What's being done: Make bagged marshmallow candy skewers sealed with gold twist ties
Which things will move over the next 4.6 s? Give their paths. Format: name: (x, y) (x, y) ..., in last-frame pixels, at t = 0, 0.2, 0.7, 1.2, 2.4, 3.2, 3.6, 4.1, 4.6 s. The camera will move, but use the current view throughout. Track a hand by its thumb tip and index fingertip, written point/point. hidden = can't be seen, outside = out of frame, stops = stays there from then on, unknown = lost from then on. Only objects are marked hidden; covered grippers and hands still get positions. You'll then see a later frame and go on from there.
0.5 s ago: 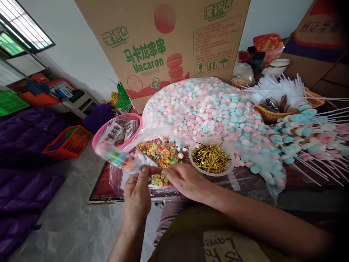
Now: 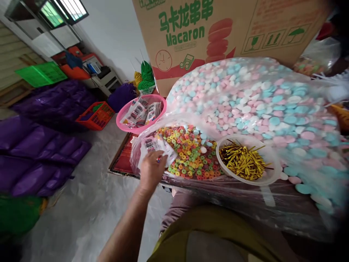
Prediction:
clear printed candy bag: hidden (151, 151) (187, 149) (205, 161) (252, 166) (246, 164) (237, 165) (229, 163) (236, 181)
pastel marshmallow skewer: hidden hidden hidden hidden hidden (340, 126) (258, 131) (276, 171) (282, 192)
left hand: (169, 157)/(168, 155) (154, 157)/(151, 152) (183, 154)/(186, 159) (220, 171)/(207, 151) (246, 171)/(244, 175) (234, 169)/(234, 167) (226, 168)/(226, 168) (217, 164)/(222, 161) (226, 176)/(227, 173)

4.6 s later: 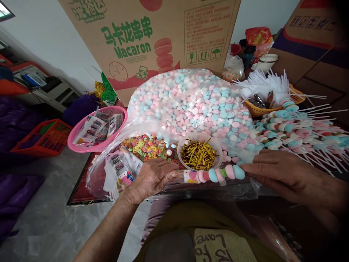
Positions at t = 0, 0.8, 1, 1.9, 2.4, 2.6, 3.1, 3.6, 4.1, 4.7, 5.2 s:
clear printed candy bag: (185, 176) (183, 170) (182, 170) (181, 167) (194, 166) (193, 166) (189, 165) (177, 163) (183, 171) (188, 178) (191, 181)
pastel marshmallow skewer: (216, 175) (223, 165) (225, 161) (220, 167) (206, 136) (202, 138) (208, 138) (213, 157) (210, 171) (202, 176) (195, 180)
left hand: (176, 174)/(180, 171) (172, 172)/(175, 169) (170, 171)/(175, 167) (169, 168)/(175, 164) (184, 170)/(187, 168) (184, 170)/(186, 167) (184, 172)/(179, 170) (164, 167)/(167, 167) (171, 172)/(174, 170) (189, 191)/(183, 178) (207, 194)/(205, 175)
right hand: (252, 172)/(244, 164) (263, 172)/(247, 167) (263, 169)/(250, 164) (258, 177)/(245, 172) (211, 160)/(213, 166) (198, 163)/(198, 165) (194, 158)/(202, 170) (234, 170)/(230, 173) (251, 171)/(228, 169) unknown

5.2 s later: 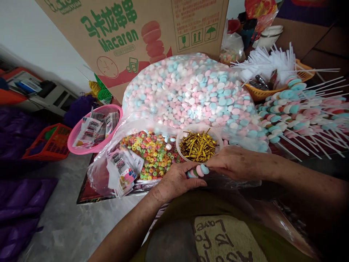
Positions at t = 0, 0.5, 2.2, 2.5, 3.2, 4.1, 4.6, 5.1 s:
clear printed candy bag: (190, 174) (181, 172) (191, 184) (172, 181) (176, 173) (182, 171) (174, 173) (177, 169)
pastel marshmallow skewer: (195, 172) (195, 169) (193, 183) (182, 177) (181, 171) (184, 171) (177, 172) (180, 168)
left hand: (207, 186)/(205, 166) (187, 181)/(189, 172) (207, 209)/(208, 160) (175, 193)/(179, 166) (186, 181)/(179, 171) (188, 176)/(184, 170) (183, 191)/(185, 168) (170, 168)/(170, 169)
right hand: (213, 168)/(219, 175) (218, 167)/(232, 173) (205, 179)/(204, 181) (209, 167)/(207, 172) (208, 169)/(205, 174) (204, 171)/(198, 174) (200, 168)/(206, 174) (204, 164)/(217, 170)

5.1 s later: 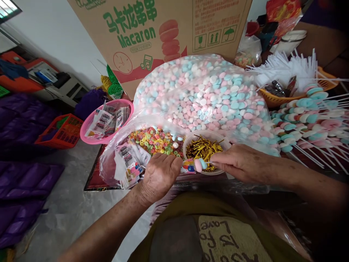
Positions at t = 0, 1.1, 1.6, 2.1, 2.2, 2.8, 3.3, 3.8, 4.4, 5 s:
clear printed candy bag: (185, 167) (189, 175) (190, 173) (185, 171) (187, 172) (187, 165) (190, 168) (185, 175) (190, 185) (185, 178)
pastel marshmallow skewer: (189, 166) (187, 175) (188, 174) (184, 172) (185, 173) (186, 165) (188, 169) (181, 177) (189, 185) (181, 183)
left hand: (178, 165)/(178, 167) (202, 194)/(197, 171) (195, 189)/(196, 183) (195, 188)/(192, 180) (194, 189)/(192, 181) (198, 176)/(193, 167) (202, 176)/(194, 167) (190, 165)/(191, 176) (200, 201)/(193, 194) (186, 175)/(187, 184)
right hand: (214, 165)/(227, 172) (203, 173)/(201, 172) (203, 169)/(207, 175) (207, 168)/(196, 166) (208, 169)/(197, 167) (217, 159)/(213, 161) (210, 169)/(211, 174) (209, 160)/(211, 167) (206, 173)/(209, 177) (203, 166)/(204, 174)

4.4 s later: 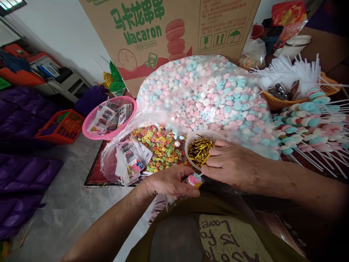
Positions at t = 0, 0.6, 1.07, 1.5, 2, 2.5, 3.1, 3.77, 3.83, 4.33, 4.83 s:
clear printed candy bag: (192, 182) (187, 175) (181, 165) (181, 176) (165, 194) (152, 195) (142, 196) (183, 169) (188, 168) (188, 164) (190, 174)
pastel marshmallow skewer: (191, 182) (183, 180) (180, 168) (180, 179) (166, 191) (153, 194) (142, 196) (183, 169) (188, 168) (188, 164) (190, 174)
gold twist tie: hidden hidden hidden hidden hidden hidden hidden (201, 137) (197, 140) (191, 141) (194, 152)
left hand: (202, 198)/(195, 191) (189, 172)/(189, 181) (185, 161)/(182, 172) (189, 168)/(190, 174) (177, 168)/(175, 180) (164, 185)/(168, 175) (142, 181)/(145, 180) (191, 152)/(191, 153) (196, 150)/(195, 151) (195, 146)/(191, 146) (196, 157)/(197, 160)
right hand: (208, 171)/(211, 174) (205, 164)/(206, 172) (193, 162)/(195, 158) (184, 162)/(189, 169) (182, 166)/(174, 166) (170, 181)/(175, 187) (165, 158)/(173, 162) (205, 140)/(198, 141) (203, 144)/(194, 139) (209, 146)/(203, 148) (196, 156)/(188, 135)

